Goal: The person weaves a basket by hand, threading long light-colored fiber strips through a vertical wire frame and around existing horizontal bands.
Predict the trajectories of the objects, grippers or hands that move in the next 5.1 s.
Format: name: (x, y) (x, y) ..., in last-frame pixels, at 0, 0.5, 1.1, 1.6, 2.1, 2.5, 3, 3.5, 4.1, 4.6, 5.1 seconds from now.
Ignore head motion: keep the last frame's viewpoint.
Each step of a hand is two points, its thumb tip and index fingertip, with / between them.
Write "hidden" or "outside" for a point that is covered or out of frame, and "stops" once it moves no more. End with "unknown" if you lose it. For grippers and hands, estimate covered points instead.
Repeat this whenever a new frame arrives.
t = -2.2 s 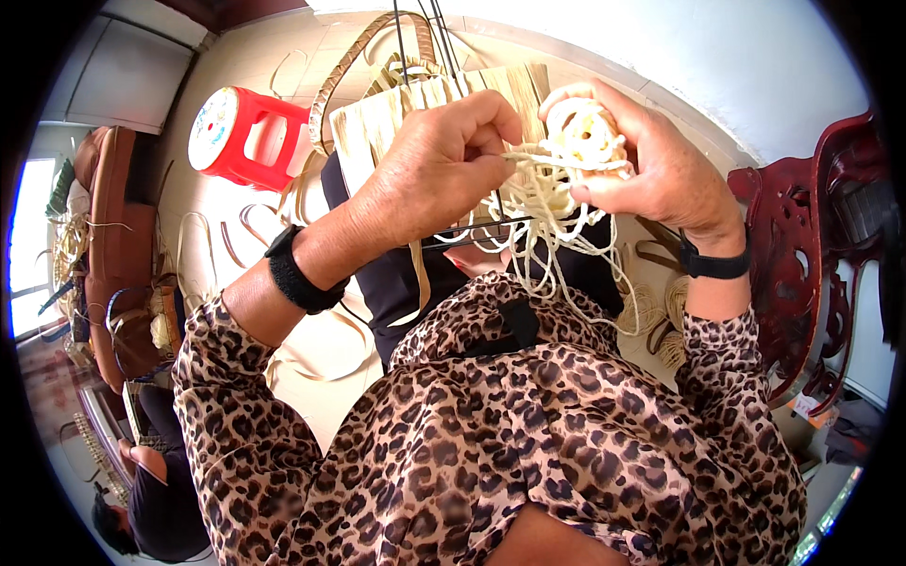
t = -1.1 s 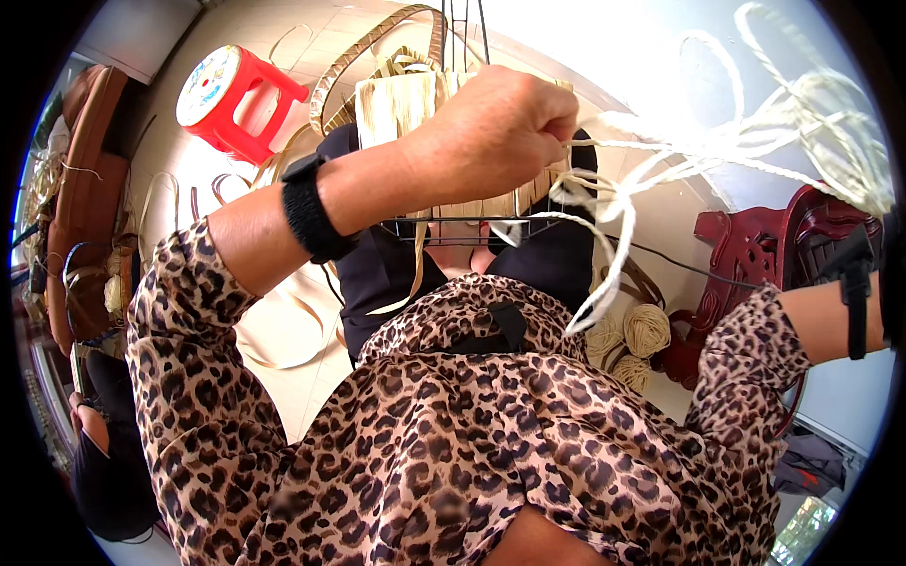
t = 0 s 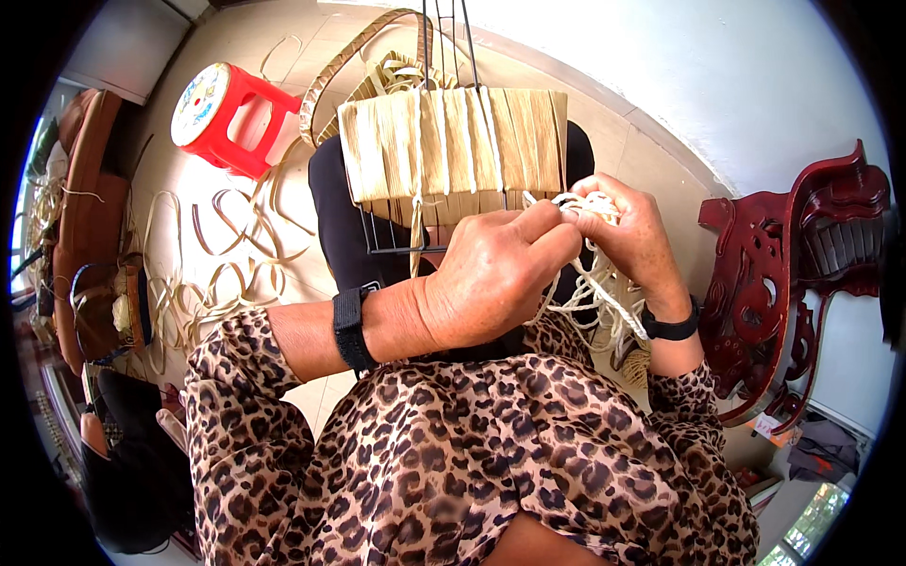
wire-frame basket wrapped in tan strips: (456, 156) (447, 159) (445, 164) (449, 167) (451, 183) (452, 190) (455, 187) (457, 179) (450, 178) (474, 199) (477, 204)
bundle of cream twisted cord: (595, 255) (627, 256) (719, 207) (687, 152) (610, 97) (562, 77) (550, 58) (534, 57) (526, 61) (560, 81) (569, 85)
left hand: (547, 242)/(561, 238) (513, 260)/(524, 256) (501, 89)/(491, 86) (509, 85)/(497, 85) (510, 90)/(500, 88) (510, 93)/(511, 87) (499, 81)/(502, 69) (476, 82)/outside (472, 80)/(474, 78) (500, 118)/(505, 112) (515, 118)/(519, 115)
right hand: (576, 200)/(582, 185) (655, 180)/(648, 176) (798, 167)/(792, 166) (734, 80)/(732, 75) (580, 55)/(590, 50) (533, 87)/(529, 66) (523, 76)/(516, 44) (517, 73)/(512, 45) (503, 71)/(509, 59) (539, 95)/(540, 78) (549, 89)/(552, 77)

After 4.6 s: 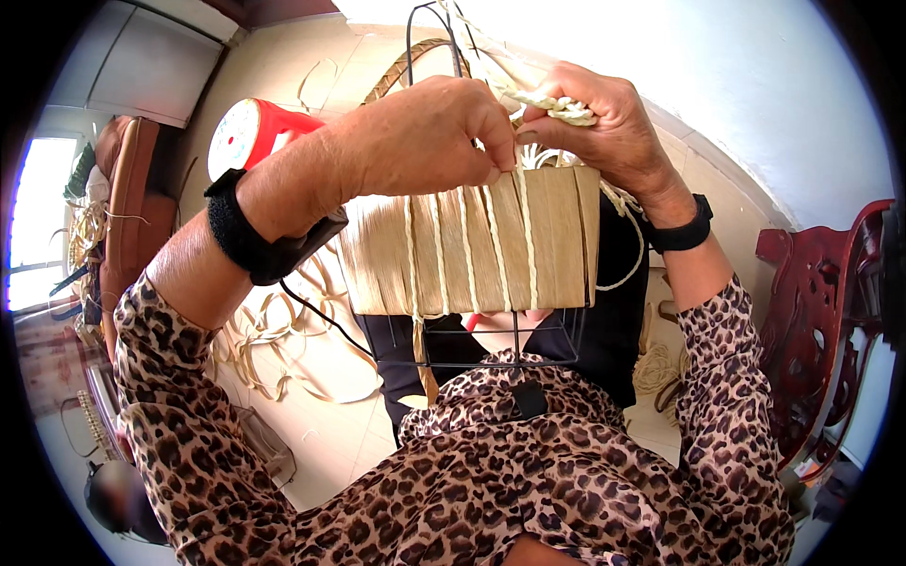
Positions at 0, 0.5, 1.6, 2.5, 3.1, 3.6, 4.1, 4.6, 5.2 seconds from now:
wire-frame basket wrapped in tan strips: (470, 252) (474, 256) (469, 255) (473, 263) (444, 273) (450, 267) (456, 262) (459, 262) (463, 259)
bundle of cream twisted cord: (559, 110) (570, 113) (571, 101) (571, 110) (539, 106) (535, 110) (535, 112) (533, 126) (534, 106)
left hand: (494, 161)/(501, 152) (512, 158)/(518, 154) (470, 150)/(491, 144) (487, 170)/(486, 180) (469, 175)/(471, 185) (481, 170)/(481, 184) (480, 147)/(490, 156) (492, 164)/(497, 155) (495, 162)/(508, 141)
right hand: (532, 130)/(537, 109) (543, 122)/(551, 105) (539, 114)/(546, 97) (537, 123)/(545, 107) (500, 122)/(512, 104) (503, 120)/(520, 96) (508, 138)/(519, 121) (511, 149)/(515, 128) (508, 128)/(507, 106)

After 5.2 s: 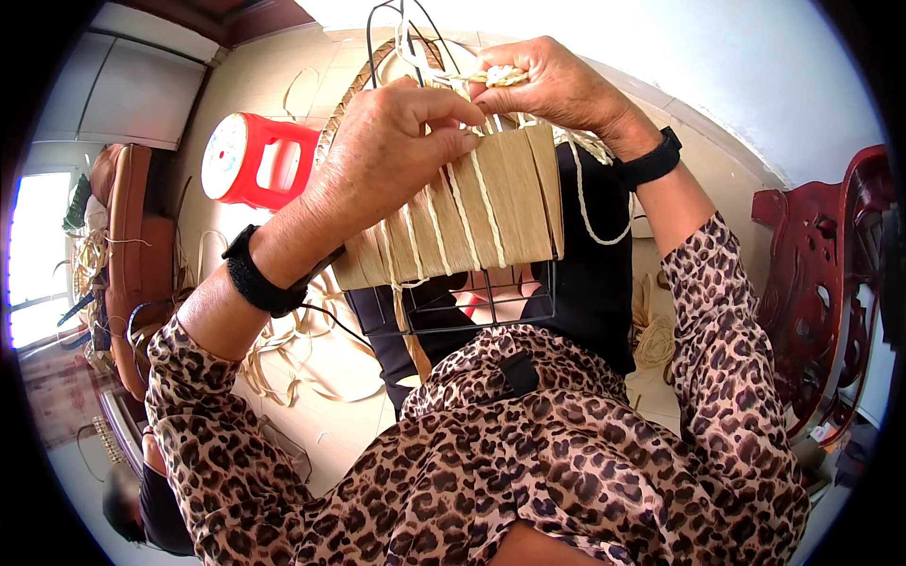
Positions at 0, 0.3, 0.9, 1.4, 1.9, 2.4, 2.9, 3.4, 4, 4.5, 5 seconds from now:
wire-frame basket wrapped in tan strips: (453, 219) (451, 220) (449, 222) (446, 217) (451, 223) (447, 220) (460, 213) (468, 223) (454, 208) (430, 212) (433, 210)
bundle of cream twisted cord: (501, 76) (502, 67) (539, 89) (569, 160) (521, 270) (497, 287) (523, 283) (502, 291) (509, 313) (553, 291) (549, 288)
left hand: (471, 127)/(480, 109) (475, 130)/(486, 113) (491, 119)/(488, 115) (490, 108)/(511, 95) (497, 122)/(512, 105) (478, 123)/(501, 106) (501, 117)/(513, 103) (489, 134)/(500, 129) (484, 243)/(519, 217) (509, 304)/(530, 273) (497, 299)/(524, 278)
right hand: (480, 98)/(477, 82) (481, 85)/(484, 74) (485, 85)/(495, 45) (480, 86)/(471, 77) (538, 137)/(511, 128) (503, 165)/(478, 164) (538, 165)/(504, 154) (497, 154)/(491, 166) (466, 165)/(468, 183) (460, 179)/(463, 195) (451, 180)/(455, 197)

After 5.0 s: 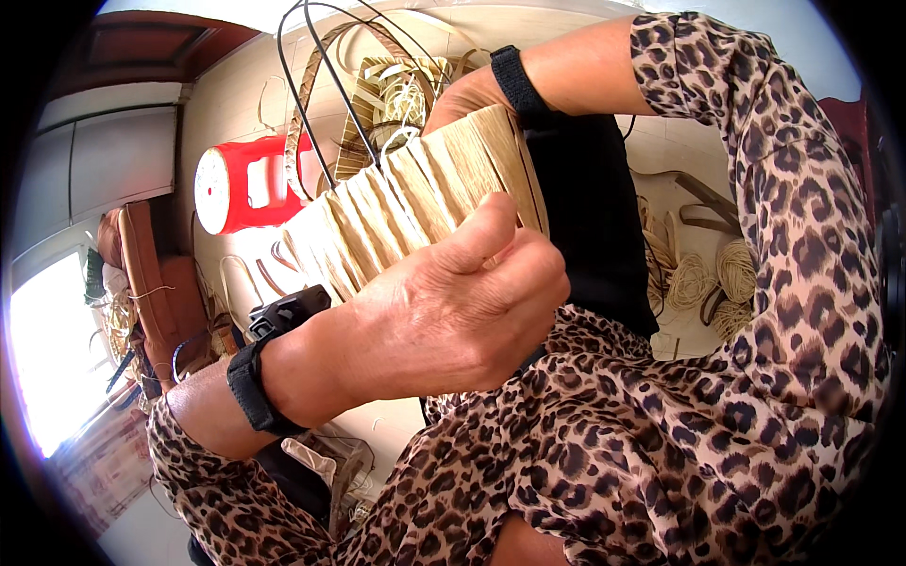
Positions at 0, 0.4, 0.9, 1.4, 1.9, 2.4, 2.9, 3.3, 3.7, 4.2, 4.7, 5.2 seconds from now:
wire-frame basket wrapped in tan strips: (418, 205) (412, 194) (395, 200) (411, 166) (447, 148) (442, 159) (447, 154) (446, 153) (441, 154) (447, 152) stops
bundle of cream twisted cord: (548, 273) (544, 271) (502, 297) (561, 266) (774, 332) (635, 199) (581, 247) hidden (716, 150) (766, 238) (861, 315) (669, 155)
left hand: (489, 301)/(512, 277) (484, 309)/(504, 275) (469, 297)/(484, 290) (432, 73)/(423, 38) (474, 49)/(470, 43) (464, 66)/(460, 60) (470, 53)/(465, 51) (471, 48)/(465, 48) (463, 54)/(460, 57) (473, 88)/(469, 87) stops
right hand: (427, 172)/(439, 184) (417, 149)/(429, 162) (517, 159)/(432, 73) (506, 267)/(508, 236) (714, 249)/(706, 216) (606, 196)/(613, 178) (578, 285)/(562, 255) (770, 215)/(777, 170) (678, 154)/(690, 106) (726, 187)/(724, 155) (792, 172)/(798, 143) (672, 181)/(664, 160)

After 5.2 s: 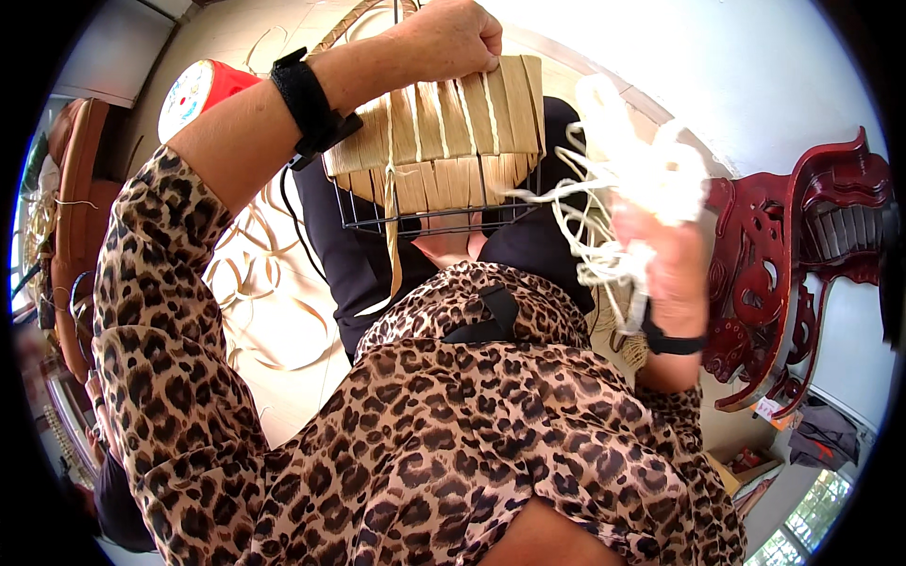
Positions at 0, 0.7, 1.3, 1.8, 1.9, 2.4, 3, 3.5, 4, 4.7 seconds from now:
wire-frame basket wrapped in tan strips: (436, 134) (452, 130) (466, 140) (442, 149) (444, 150) (447, 148) (434, 138) (445, 126) (445, 124) (455, 138)
bundle of cream twisted cord: (637, 184) (706, 308) outside outside outside (736, 213) (639, 391) (603, 326) (639, 353) outside
left hand: (483, 90)/(477, 88) (521, 56)/(513, 54) (516, 45)/(529, 50) (495, 58)/(490, 54) (507, 68)/(498, 47) (513, 89)/(511, 49) (502, 80)/(501, 43) (522, 40)/(506, 51) (529, 42)/(509, 57) (533, 55)/(519, 68)
right hand: (636, 204)/(630, 188) (794, 435)/(785, 402) outside outside outside unknown

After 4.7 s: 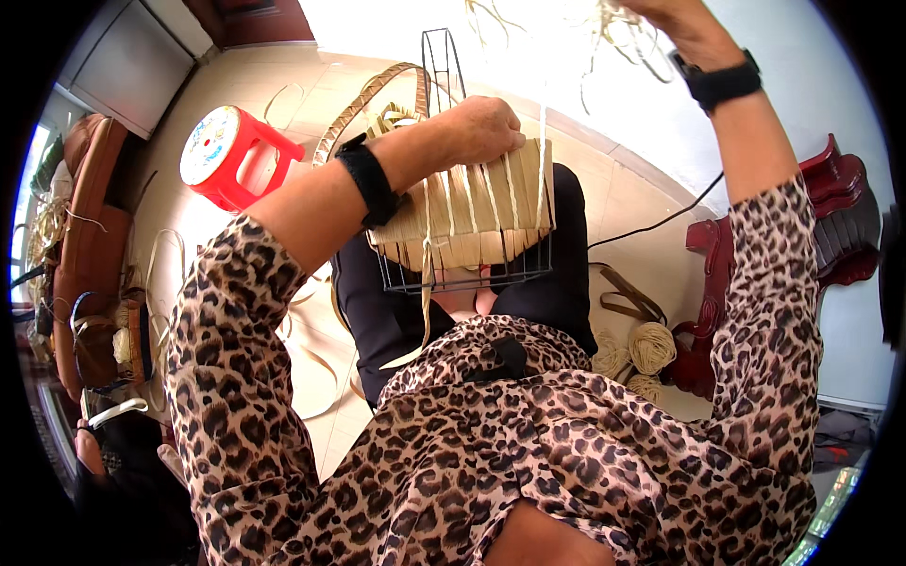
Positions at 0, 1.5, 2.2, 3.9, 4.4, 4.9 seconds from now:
wire-frame basket wrapped in tan strips: (462, 205) (448, 209) (453, 197) (446, 177) (438, 177) (439, 180)
bundle of cream twisted cord: (616, 28) (526, 180) (489, 151) (473, 125) (471, 122) (471, 197)
left hand: (528, 132)/(516, 144) (510, 128)/(497, 143) (479, 91)/(492, 93) (492, 109)/(482, 112) (493, 113)/(477, 114) (511, 114)/(491, 117)
right hand: outside (488, 172)/(489, 163) (515, 166)/(516, 164) (495, 144)/(494, 140) (476, 128)/(479, 112) (465, 102)/(459, 105)

